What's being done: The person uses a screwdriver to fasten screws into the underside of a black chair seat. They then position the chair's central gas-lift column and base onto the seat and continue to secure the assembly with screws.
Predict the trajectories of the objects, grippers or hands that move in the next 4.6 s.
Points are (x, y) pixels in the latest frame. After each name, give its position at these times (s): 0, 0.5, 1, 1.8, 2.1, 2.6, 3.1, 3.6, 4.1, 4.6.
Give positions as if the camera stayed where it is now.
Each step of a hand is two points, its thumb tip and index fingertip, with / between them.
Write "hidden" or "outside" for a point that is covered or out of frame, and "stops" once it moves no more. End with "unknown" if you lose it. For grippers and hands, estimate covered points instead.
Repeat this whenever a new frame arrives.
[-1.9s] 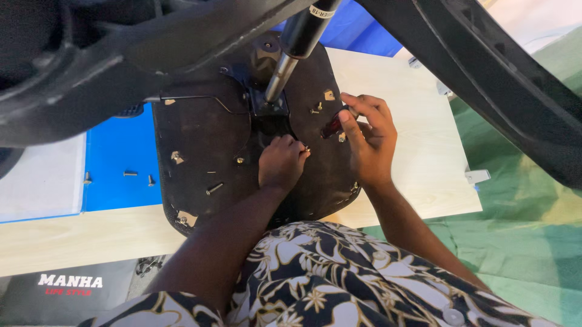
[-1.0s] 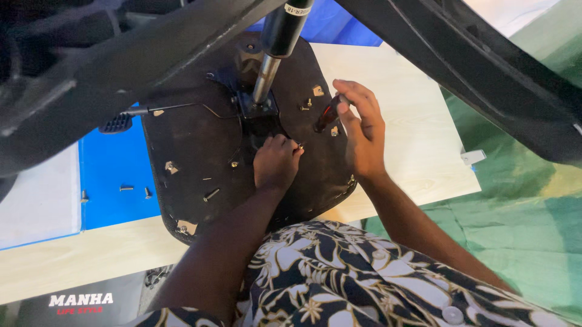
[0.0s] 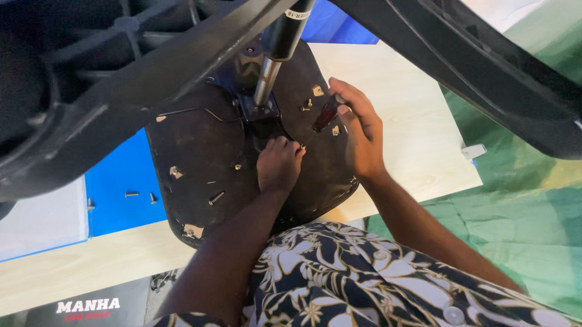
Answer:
right hand: (345, 112)/(336, 91) (340, 109)/(331, 91) (331, 109)/(330, 89) (337, 107)/(334, 91) (331, 114)/(329, 97) (344, 108)/(337, 90) (340, 108)/(339, 87) (342, 108)/(336, 92) (348, 107)/(336, 91) (343, 109)/(338, 88)

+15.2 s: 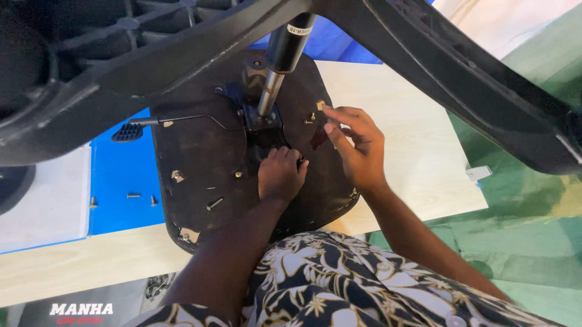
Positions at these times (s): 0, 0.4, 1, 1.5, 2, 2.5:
right hand: (330, 129)/(326, 111) (342, 122)/(332, 108) (327, 128)/(325, 114) (328, 124)/(324, 111) (335, 123)/(331, 105) (340, 126)/(330, 108)

